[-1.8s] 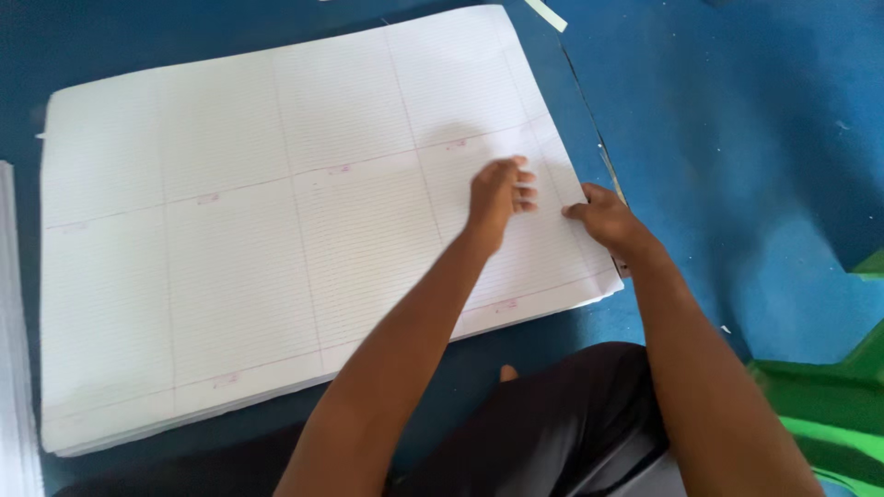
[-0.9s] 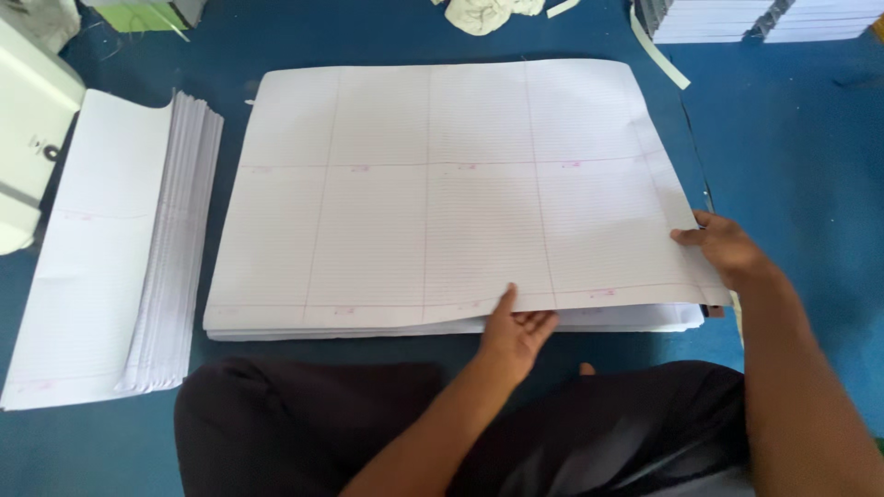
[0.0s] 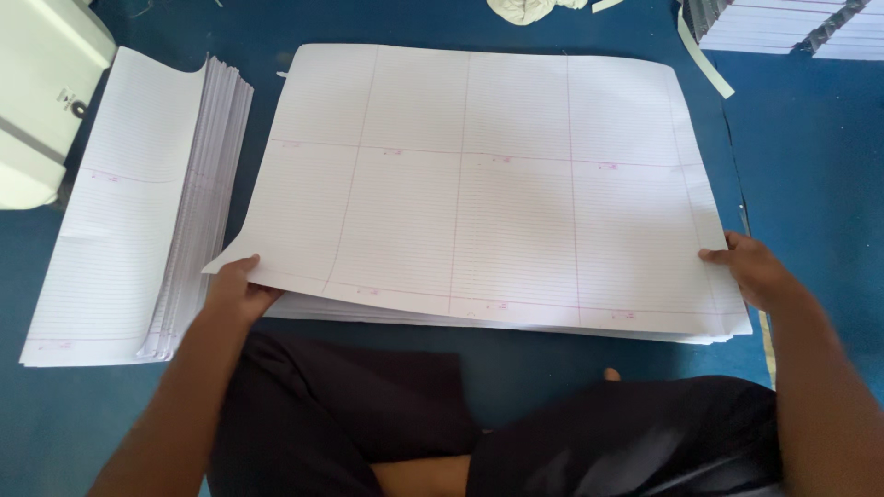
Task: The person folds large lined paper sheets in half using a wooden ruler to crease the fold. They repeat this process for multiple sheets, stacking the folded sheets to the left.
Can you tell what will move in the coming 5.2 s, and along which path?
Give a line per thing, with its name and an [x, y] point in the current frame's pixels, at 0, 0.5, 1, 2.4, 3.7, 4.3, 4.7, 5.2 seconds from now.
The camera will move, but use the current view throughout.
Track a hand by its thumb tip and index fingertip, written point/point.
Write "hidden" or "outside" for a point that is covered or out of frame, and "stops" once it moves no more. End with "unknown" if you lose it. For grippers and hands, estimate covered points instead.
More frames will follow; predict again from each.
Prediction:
large lined paper sheets: [470, 179] [468, 163] [461, 159] [542, 152] [530, 159] [489, 154] [482, 156] [456, 151]
left hand: [257, 250]/[262, 246] [240, 213]/[246, 229] [258, 174]/[251, 184] [353, 171]/[351, 177] [371, 180]/[365, 178] [409, 168]/[394, 175] [392, 172]/[388, 170] [359, 165]/[357, 167]
right hand: [698, 250]/[709, 245] [693, 229]/[703, 227] [708, 208]/[707, 216] [731, 116]/[740, 128] [464, 184]/[476, 192] [401, 183]/[405, 181] [411, 178]/[423, 186] [546, 151]/[567, 129]

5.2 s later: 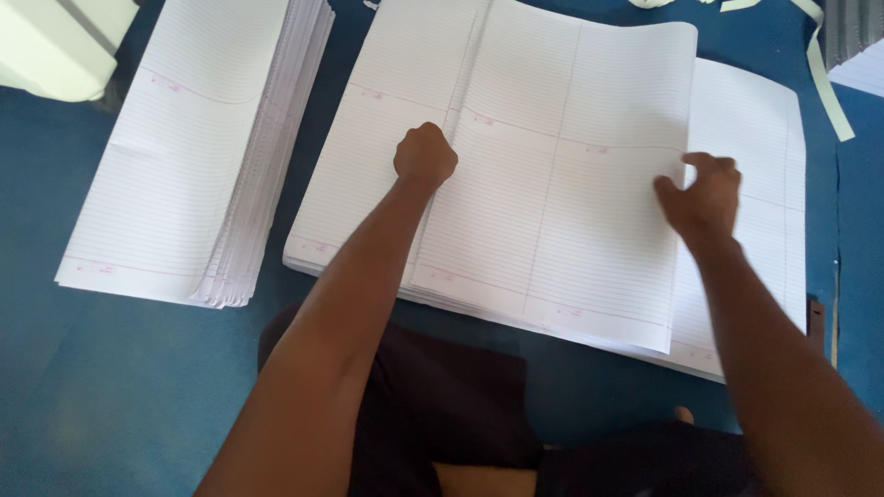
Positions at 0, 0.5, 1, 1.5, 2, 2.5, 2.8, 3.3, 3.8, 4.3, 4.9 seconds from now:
dark wooden ruler: [816, 329] [816, 329] [816, 329] [816, 329] [816, 329] [816, 329] [816, 329] [816, 329] [860, 357] outside [728, 250]
left hand: [441, 155]/[437, 157] [434, 155]/[429, 156] [432, 160]/[427, 158] [428, 160]/[424, 159] [436, 157]/[442, 145] [488, 201]/[467, 167] [490, 202]/[483, 157] [490, 203]/[500, 151] stops
right hand: [659, 183]/[687, 163] [661, 200]/[681, 185] [666, 199]/[687, 177] [659, 202]/[679, 175] [640, 206]/[670, 173] [689, 201]/[701, 190] [779, 264]/[804, 248] [816, 324]/[828, 340] [804, 349]/[816, 361] [822, 279]/[840, 257] [673, 257]/[641, 234]

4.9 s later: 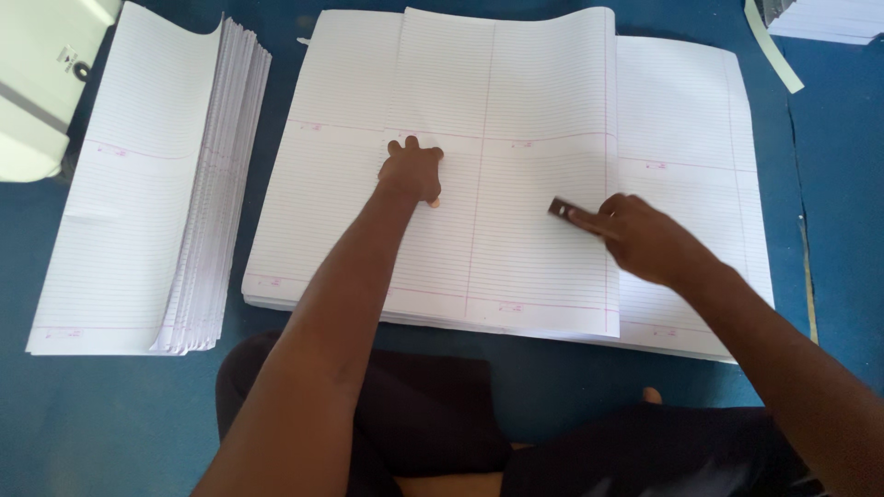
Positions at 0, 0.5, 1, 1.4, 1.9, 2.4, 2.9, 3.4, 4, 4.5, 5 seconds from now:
dark wooden ruler: [591, 222] [623, 234] [628, 149] [623, 97] [618, 55] [615, 32] [617, 66] [625, 137] [624, 249] [621, 320] [625, 330]
left hand: [432, 207]/[435, 158] [432, 206]/[433, 155] [430, 207]/[445, 145] [432, 206]/[447, 145] [432, 207]/[447, 146] [430, 208]/[447, 148] [432, 208]/[449, 147] [434, 208]/[447, 147] [434, 207]/[435, 152] [438, 206]/[429, 159] [437, 205]/[419, 167]
right hand: [604, 233]/[572, 215] [635, 251]/[606, 236] [634, 170]/[615, 156] [625, 122]/[609, 105] [624, 82]/[606, 60] [622, 58]/[606, 36] [630, 90]/[606, 70] [640, 156]/[607, 136] [641, 263]/[597, 243] [647, 337]/[595, 314] [652, 348]/[600, 323]

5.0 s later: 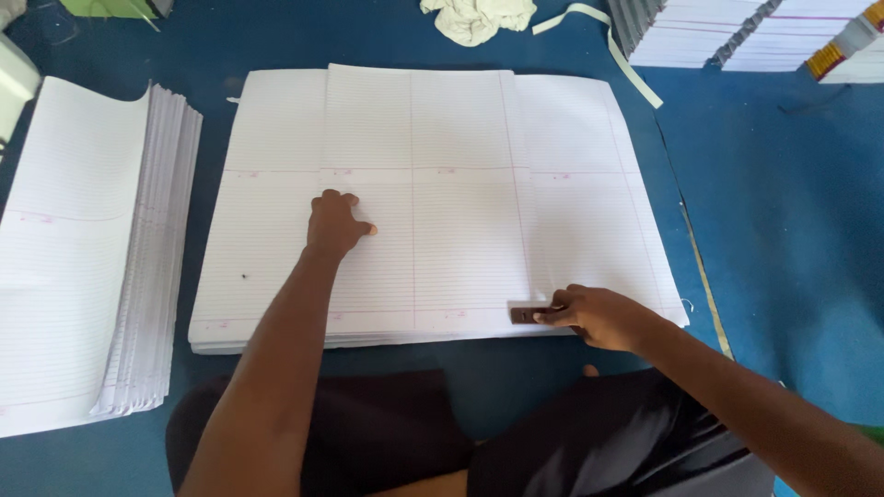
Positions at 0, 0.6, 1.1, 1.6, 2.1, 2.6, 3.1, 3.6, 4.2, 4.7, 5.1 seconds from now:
large lined paper sheets: [424, 196] [425, 196] [422, 195] [421, 194] [403, 197] [391, 195] [378, 201] [368, 199] stops
dark wooden ruler: [550, 316] [606, 229] [611, 235] stops
left hand: [374, 233]/[353, 201] [321, 213]/[307, 218] [322, 218]/[312, 213] [324, 220]/[312, 212] [321, 222]/[313, 213] [317, 222]/[313, 211] [319, 223]/[312, 220] stops
right hand: [579, 331]/[532, 317] [613, 244]/[604, 212] [606, 229]/[607, 215] [518, 200]/[538, 194] [476, 163]/[480, 169] [444, 203]/[436, 180] [412, 212]/[436, 173] [382, 208]/[405, 170] [374, 208]/[397, 173] [367, 213]/[394, 175] [365, 220]/[394, 179]

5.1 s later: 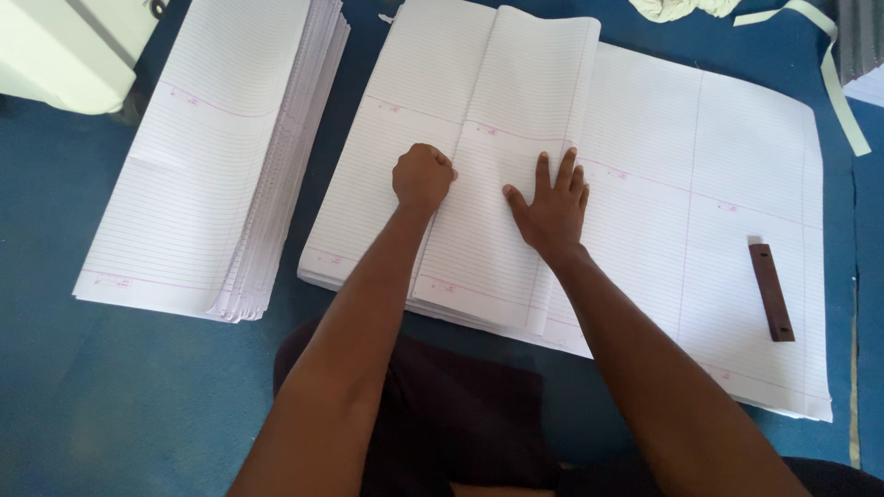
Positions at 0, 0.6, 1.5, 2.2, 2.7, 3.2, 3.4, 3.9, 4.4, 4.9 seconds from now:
dark wooden ruler: [771, 293] [771, 293] [775, 296] [595, 184] [560, 236] [575, 191] [580, 163] [587, 114] [588, 70] [599, 42]
left hand: [455, 172]/[449, 171] [472, 172]/[472, 167] [479, 207]/[516, 152] [481, 208]/[517, 153] [478, 211]/[518, 155] [480, 214]/[516, 156] [480, 214]/[516, 158] [479, 212]/[517, 155] [480, 214]/[516, 158] [482, 206]/[514, 159]
right hand: [505, 189]/[547, 153] [560, 178]/[581, 152] [761, 309]/[779, 290] [596, 207]/[581, 178] [579, 257]/[544, 242] [589, 208]/[561, 196] [590, 186]/[567, 173] [588, 135]/[575, 124] [594, 91]/[578, 72] [601, 61]/[589, 44]

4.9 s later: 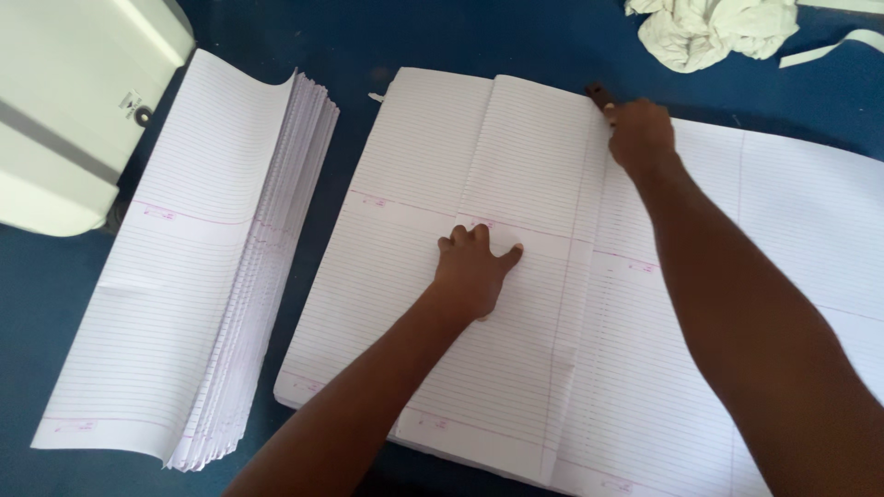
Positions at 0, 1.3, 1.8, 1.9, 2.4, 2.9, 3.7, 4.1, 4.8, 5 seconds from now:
dark wooden ruler: [612, 110] [591, 252] [558, 345] [554, 362] [536, 443] [534, 469] [785, 430] outside outside outside
left hand: [480, 304]/[517, 247] [482, 308]/[498, 232] [477, 298]/[483, 255] [475, 292]/[480, 264] [477, 299]/[474, 286] [480, 315]/[477, 301] [507, 333]/[481, 284] [503, 337]/[484, 298] [580, 345]/[562, 290] [590, 331]/[578, 269]
right hand: [617, 126]/[602, 106] [621, 272]/[588, 242] [589, 362]/[552, 335] [587, 381]/[548, 354] [573, 468]/[531, 434] [564, 491]/[533, 458] [805, 461]/[781, 411] outside outside outside

